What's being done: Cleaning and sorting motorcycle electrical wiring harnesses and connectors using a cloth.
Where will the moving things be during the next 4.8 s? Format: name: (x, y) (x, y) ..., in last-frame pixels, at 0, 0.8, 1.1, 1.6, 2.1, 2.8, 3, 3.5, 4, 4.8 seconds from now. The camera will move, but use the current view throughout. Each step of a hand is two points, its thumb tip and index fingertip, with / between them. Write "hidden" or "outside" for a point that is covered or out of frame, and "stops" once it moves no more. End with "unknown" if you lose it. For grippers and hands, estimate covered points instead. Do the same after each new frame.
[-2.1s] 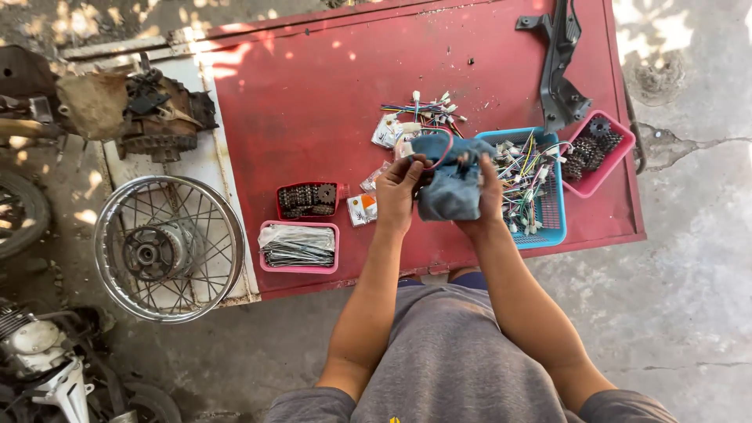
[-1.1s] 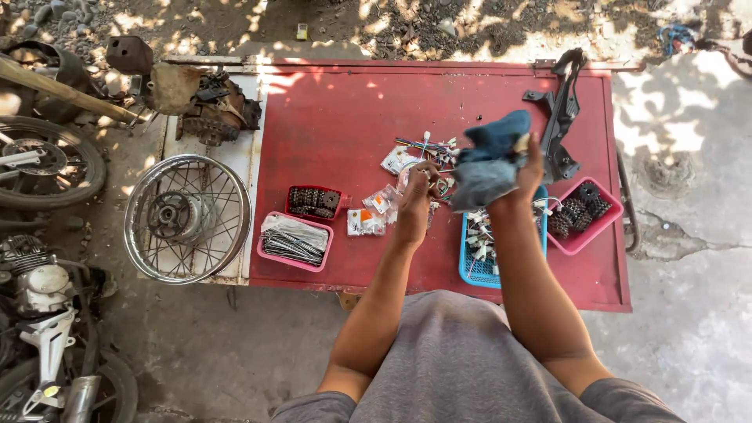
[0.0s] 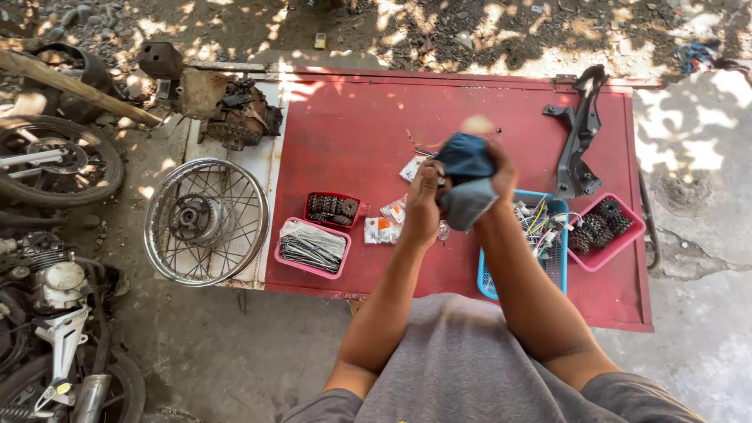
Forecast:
blue cleaning cloth: (465, 179) (492, 182) (444, 172) (438, 182) (461, 173) (452, 197) (454, 195) (442, 205) (457, 192) (494, 185)
multicolored wire harness with white connectors: (444, 174) (407, 129) (416, 159) (423, 174) (416, 155) (436, 188) (434, 184) (419, 178) (428, 167) (483, 168)
left hand: (426, 167)/(440, 176) (399, 162)/(410, 155) (432, 179)/(435, 162) (428, 172)/(415, 149) (419, 170)/(420, 169) (432, 189)/(426, 188) (423, 182)/(418, 184) (422, 175)/(426, 183) (428, 171)/(435, 181) (483, 177)/(486, 179)
right hand: (491, 142)/(479, 142) (530, 136)/(520, 139) (478, 138)/(458, 137) (430, 168)/(431, 163) (476, 146)/(472, 139) (444, 175)/(438, 179) (449, 169)/(442, 172) (431, 183)/(427, 185) (465, 158)/(455, 163) (498, 165)/(486, 169)

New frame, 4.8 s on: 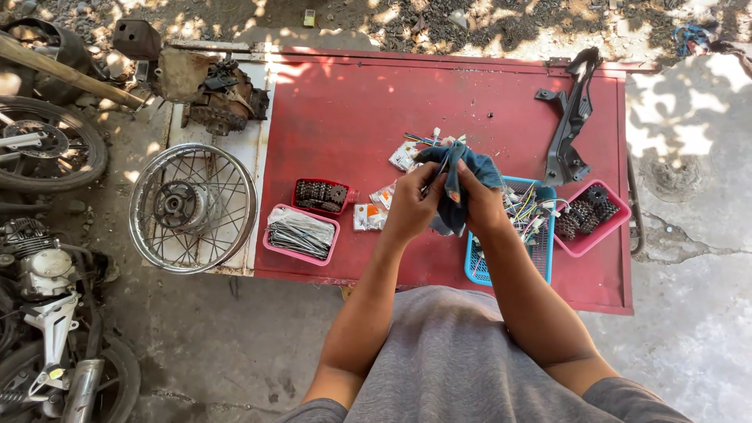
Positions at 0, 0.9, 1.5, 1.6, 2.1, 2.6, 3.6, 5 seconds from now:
blue cleaning cloth: (459, 182) (502, 187) (533, 189) (522, 183) (464, 187) (480, 180) (437, 165) (547, 223)
multicolored wire harness with white connectors: (447, 165) (470, 190) (479, 121) (459, 156) (430, 111) (397, 116) (384, 119) (532, 194)
left hand: (445, 175)/(449, 177) (448, 196)/(442, 201) (432, 152)/(448, 159) (447, 167)/(461, 174) (427, 130)/(441, 133) (385, 127)/(405, 133) (381, 126)/(397, 131) (508, 187)/(499, 196)
right hand: (463, 161)/(452, 166) (557, 150)/(536, 151) (574, 169)/(578, 151) (542, 165)/(554, 147) (458, 219)/(462, 176) (507, 184)/(513, 172) (479, 189)/(489, 162) (543, 210)/(549, 220)

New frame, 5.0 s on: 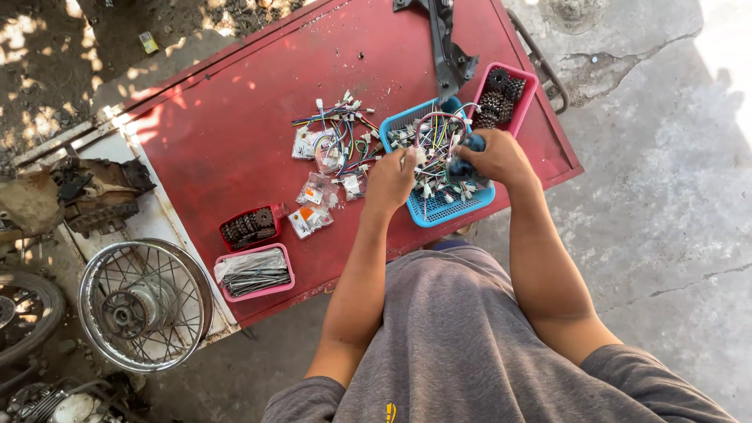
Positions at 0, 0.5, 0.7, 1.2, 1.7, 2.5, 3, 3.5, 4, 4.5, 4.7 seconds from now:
blue cleaning cloth: (466, 159) (422, 170) (382, 196) (375, 217) (389, 213) (365, 165) (354, 166) (323, 186) (318, 190) (330, 152) (285, 166)
red and black wire harness with dark connector: hidden hidden hidden hidden (373, 201) (348, 175) (333, 176) (310, 180) (309, 183) (226, 182) (252, 171)
left hand: (411, 149)/(411, 157) (386, 182)/(385, 181) (379, 206)/(384, 207) (360, 218)/(359, 215) (379, 200)/(374, 198) (355, 168)/(354, 159) (335, 179)/(336, 176) (295, 165)/(304, 172) (292, 162)/(303, 164) (195, 182)/(201, 171) (236, 172)/(248, 161)
right hand: (456, 150)/(468, 152) (417, 155)/(417, 148) (377, 184)/(376, 178) (373, 214)/(374, 205) (383, 212)/(388, 206) (359, 160)/(359, 161) (344, 161)/(345, 161) (318, 186)/(329, 181) (311, 188)/(317, 177) (323, 146)/(321, 121) (292, 163)/(278, 135)

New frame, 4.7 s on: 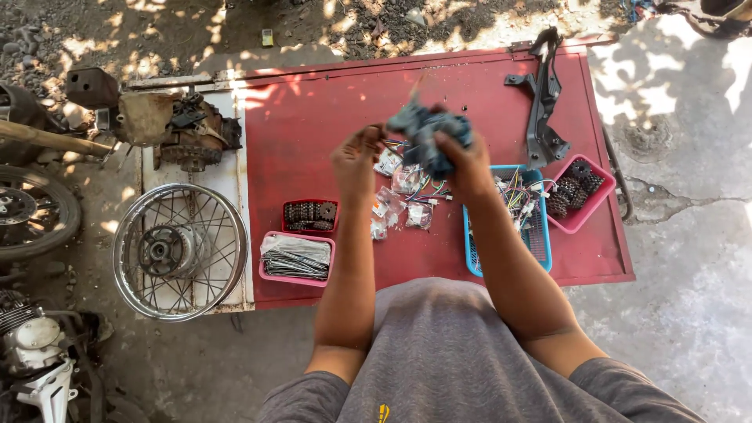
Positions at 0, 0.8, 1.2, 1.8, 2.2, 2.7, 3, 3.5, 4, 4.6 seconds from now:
blue cleaning cloth: (429, 136) (436, 183) (406, 143) (416, 185) (453, 136) (392, 172) (404, 162) (398, 171) (457, 141) (379, 181)
red and black wire harness with dark connector: (383, 136) (347, 147) (388, 133) (371, 146) (392, 157) (374, 145) (388, 141) (384, 142) (342, 142) (362, 163)
left hand: (372, 130)/(382, 128) (299, 130)/(310, 137) (387, 127)/(391, 122) (333, 125)/(345, 128) (362, 126)/(368, 126) (356, 127)/(365, 131) (376, 127)/(383, 128) (374, 121)/(381, 122) (306, 122)/(316, 123) (356, 154)/(367, 153)
right hand: (440, 134)/(435, 110) (427, 183)/(426, 178) (412, 138)/(413, 136) (418, 181)/(411, 176) (453, 131)/(455, 126) (392, 170)/(392, 171) (397, 159)/(399, 165) (399, 168)/(400, 169) (455, 135)/(456, 134) (371, 169)/(374, 175)

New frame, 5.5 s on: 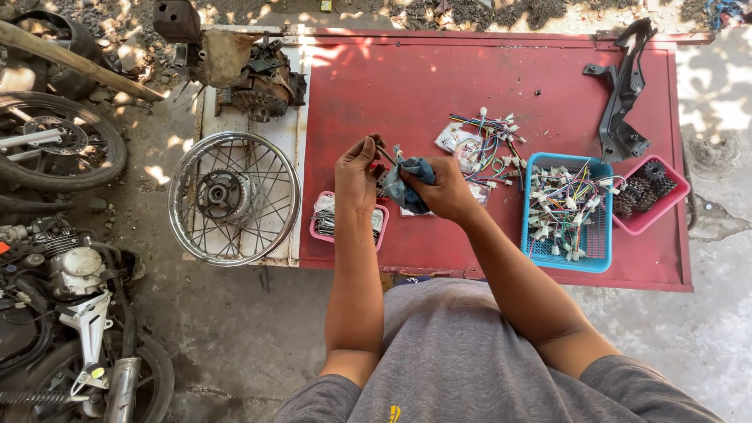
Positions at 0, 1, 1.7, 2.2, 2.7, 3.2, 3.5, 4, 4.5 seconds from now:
blue cleaning cloth: (405, 182) (435, 170) (436, 180) (438, 184) (442, 176) (489, 159) (570, 136) (676, 138) (711, 170)
red and black wire harness with dark connector: (385, 155) (429, 151) (415, 149) (419, 151) (414, 147) (468, 164) (536, 149) (587, 139) (582, 206)
left hand: (369, 137)/(379, 136) (426, 148)/(432, 144) (401, 132)/(407, 134) (406, 134)/(415, 136) (413, 144)/(417, 140) (487, 173)/(487, 182) (543, 157)/(543, 167) (586, 150)/(588, 149) (589, 195)/(588, 199)
right hand: (403, 173)/(406, 177) (432, 159)/(433, 163) (431, 169)/(432, 172) (434, 174)/(433, 177) (447, 168)/(448, 166) (499, 157)/(496, 153) (584, 131)/(582, 122) (673, 140)/(692, 119) (717, 166)/(728, 152)

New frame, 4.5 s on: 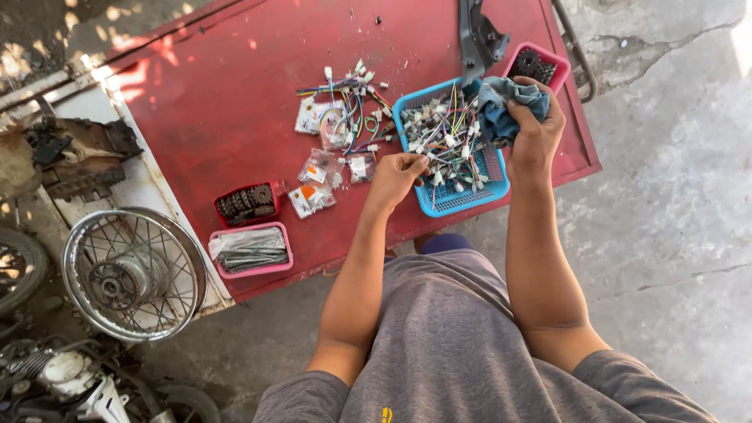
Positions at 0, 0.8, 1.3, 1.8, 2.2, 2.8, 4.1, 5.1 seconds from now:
blue cleaning cloth: (508, 107) (394, 181) (389, 186) (384, 185) (395, 175) (409, 194) (392, 174) (343, 226)
short wire harness with white connector: hidden hidden (375, 184) (369, 179) (367, 178) (399, 166) (349, 177) (319, 194)
left hand: (423, 156)/(428, 155) (384, 183)/(396, 191) (377, 187)/(375, 184) (371, 183)/(364, 174) (371, 180)/(366, 177) (396, 171)/(394, 167) (358, 187)/(349, 179) (311, 183)/(324, 186)
right hand: (511, 100)/(517, 78) (394, 182)/(387, 173) (384, 176)/(384, 161) (379, 178)/(380, 169) (398, 153)/(393, 147) (402, 175)/(397, 166) (401, 156)/(383, 162) (333, 216)/(338, 218)

